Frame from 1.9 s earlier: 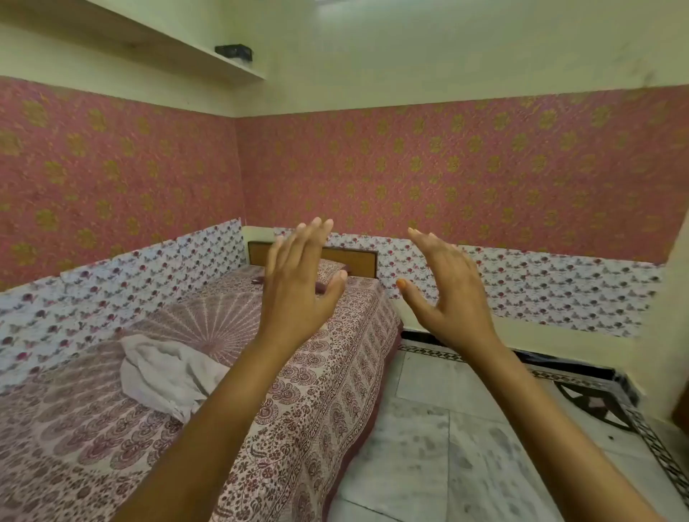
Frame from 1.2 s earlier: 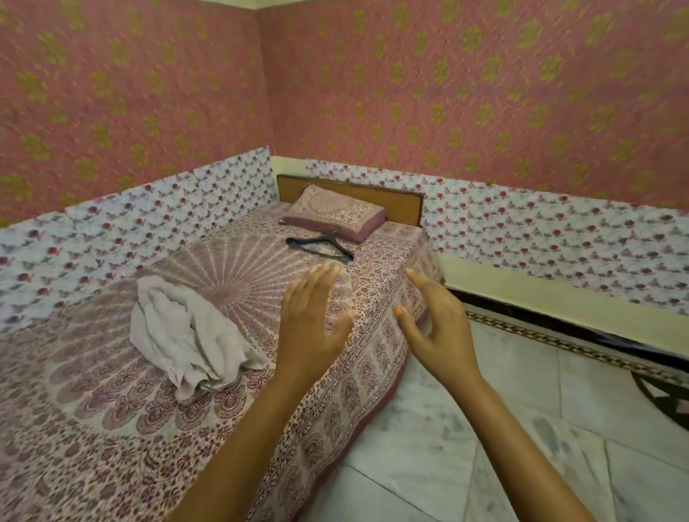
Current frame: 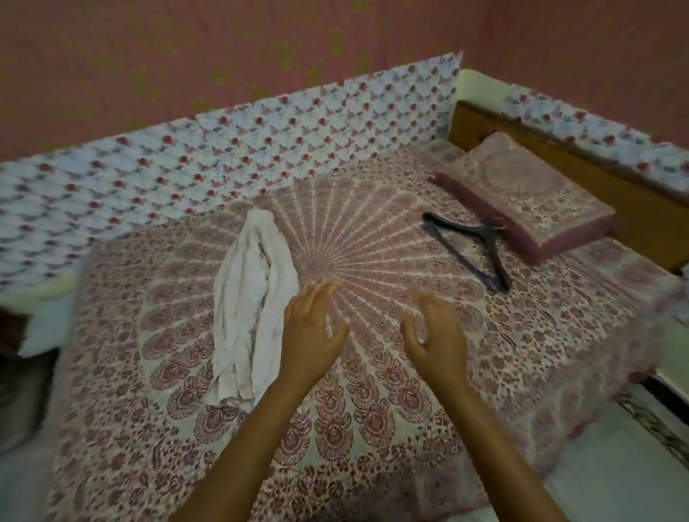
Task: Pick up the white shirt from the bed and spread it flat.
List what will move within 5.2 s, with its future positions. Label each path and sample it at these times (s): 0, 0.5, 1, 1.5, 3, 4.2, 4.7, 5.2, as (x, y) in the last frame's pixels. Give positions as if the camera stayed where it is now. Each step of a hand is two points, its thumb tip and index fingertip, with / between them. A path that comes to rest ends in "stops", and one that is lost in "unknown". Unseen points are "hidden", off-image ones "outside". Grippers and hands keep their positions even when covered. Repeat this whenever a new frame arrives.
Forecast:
white shirt: (252, 310) (252, 310) (252, 310) (257, 299) (247, 264) (317, 225) (257, 238) (294, 231)
left hand: (345, 316)/(334, 281) (240, 254)/(233, 239) (216, 241)/(214, 239) (222, 248)/(224, 245) (203, 217)/(206, 210) (99, 20)/(99, 31) (101, 56)/(115, 58) (206, 126)/(206, 124)
right hand: (404, 313)/(407, 289) (284, 248)/(288, 231) (251, 241)/(252, 233) (241, 242)/(242, 238) (261, 174)/(269, 178) outside (322, 4)/(342, 30) (323, 100)/(327, 104)

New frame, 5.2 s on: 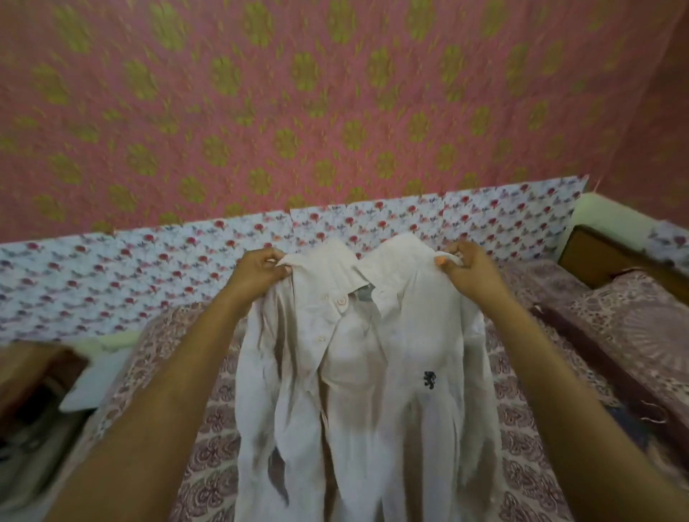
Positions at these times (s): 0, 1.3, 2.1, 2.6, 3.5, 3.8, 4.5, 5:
white shirt: (366, 430) (369, 416) (360, 430) (358, 429) (356, 429) (358, 428) stops
left hand: (289, 265)/(290, 262) (335, 413)/(333, 407) (286, 519)/(293, 499) outside/(298, 520) (290, 514)/(295, 509) outside/(257, 516) outside outside
right hand: (437, 255)/(441, 258) (377, 430)/(381, 414) (330, 494)/(324, 501) outside outside (357, 507)/(357, 509) outside outside

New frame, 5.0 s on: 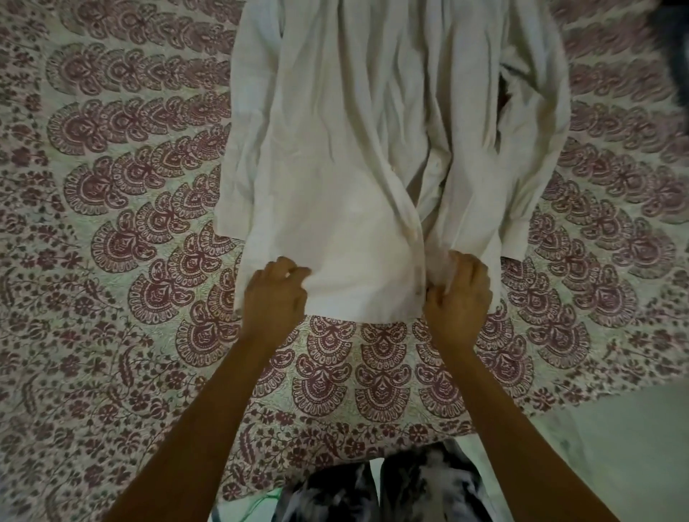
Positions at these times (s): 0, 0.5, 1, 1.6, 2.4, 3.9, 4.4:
white shirt: (385, 113) (401, 121) (432, 124) (430, 127) (421, 137) (410, 120) (429, 104)
left hand: (295, 288)/(305, 275) (417, 289)/(414, 253) (407, 274)/(393, 267) (430, 258)/(429, 247) (375, 285)/(370, 282) (443, 248)/(443, 216) (437, 244)/(427, 229)
right hand: (439, 289)/(454, 255) (506, 277)/(500, 262) (527, 251)/(530, 248) (480, 274)/(517, 233) (525, 275)/(532, 262) (523, 235)/(528, 233) (675, 175)/outside

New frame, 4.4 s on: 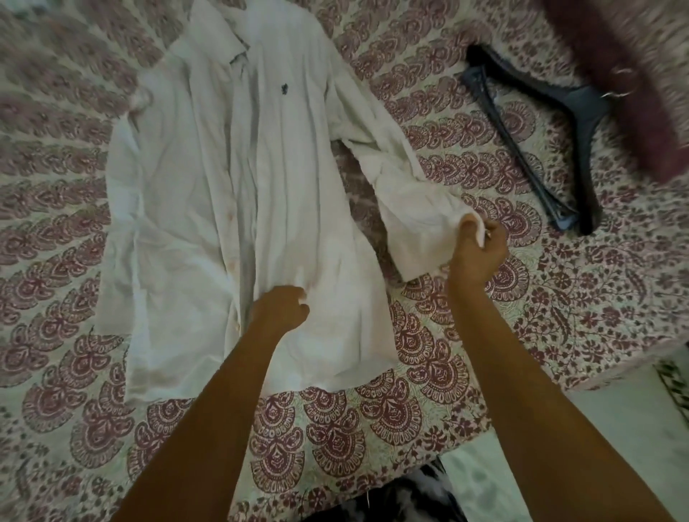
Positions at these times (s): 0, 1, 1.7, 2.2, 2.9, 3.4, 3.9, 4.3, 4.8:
white shirt: (248, 194) (266, 185) (278, 183) (278, 185) (272, 185) (285, 177) (252, 196) (252, 196) (256, 191)
left hand: (305, 303)/(303, 289) (474, 196)/(465, 202) (489, 226)/(499, 215) (507, 243)/(504, 233) (509, 243)/(506, 227) (430, 221)/(421, 210) (342, 174)/(331, 151) (331, 186)/(312, 167) (248, 173)/(239, 172)
right hand: (466, 218)/(472, 220) (568, 220)/(575, 214) (560, 230)/(567, 227) (570, 236)/(580, 228) (536, 243)/(540, 239) (597, 226)/(607, 221) (446, 188)/(447, 163) (462, 185)/(462, 158) (337, 182)/(342, 193)

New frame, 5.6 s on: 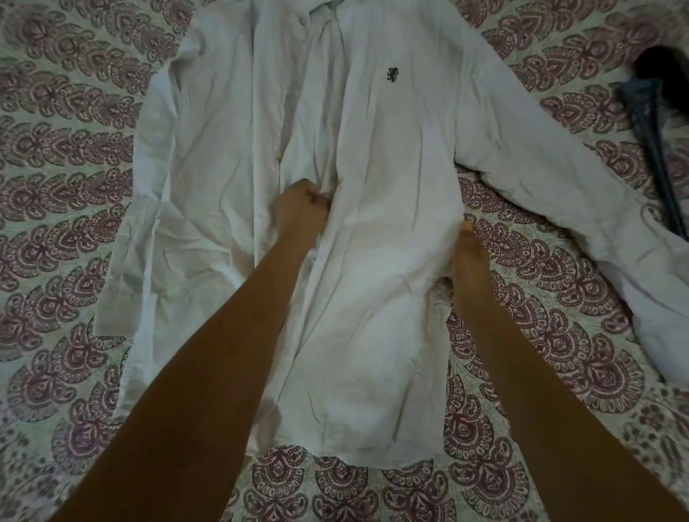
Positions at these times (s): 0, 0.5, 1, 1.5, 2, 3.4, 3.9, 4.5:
white shirt: (318, 199) (313, 203) (303, 206) (305, 206) (290, 212) (294, 229) (303, 226) (315, 206)
left hand: (317, 197)/(322, 195) (363, 220)/(340, 213) (283, 214)/(269, 202) (296, 260)/(284, 215) (247, 326)/(264, 312) (252, 414)/(257, 378) (266, 323)/(263, 303) (309, 99)/(307, 121)
right hand: (465, 222)/(446, 224) (442, 246)/(440, 246) (456, 253)/(457, 255) (456, 296)/(458, 313) (449, 363)/(449, 372) (461, 473)/(457, 460) (424, 342)/(431, 327) (443, 141)/(467, 116)

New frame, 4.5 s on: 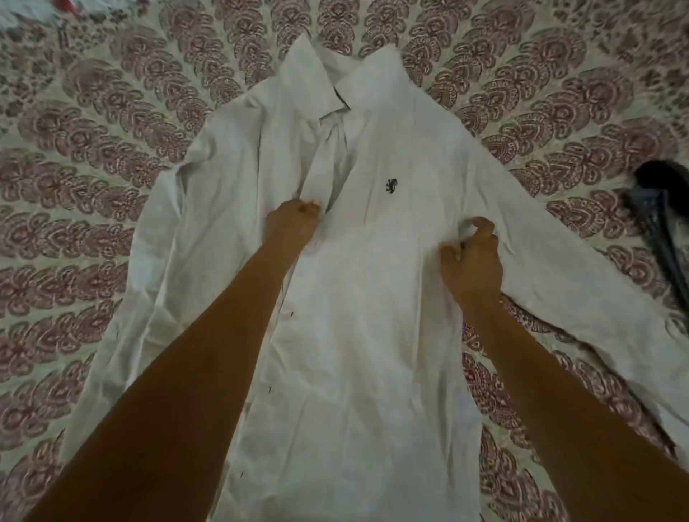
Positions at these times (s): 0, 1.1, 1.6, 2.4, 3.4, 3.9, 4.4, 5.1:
white shirt: (318, 307) (312, 293) (303, 317) (287, 317) (298, 301) (301, 323) (284, 330) (279, 360)
left hand: (315, 200)/(312, 217) (316, 168)/(321, 140) (229, 271)/(239, 251) (193, 239)/(207, 239) (235, 229)/(242, 202) (174, 430)/(185, 392) outside outside
right hand: (452, 244)/(475, 220) (436, 192)/(464, 166) (326, 270)/(313, 261) (307, 215)/(321, 199) (290, 237)/(330, 207) (298, 440)/(317, 459) (290, 521)/(311, 503) outside

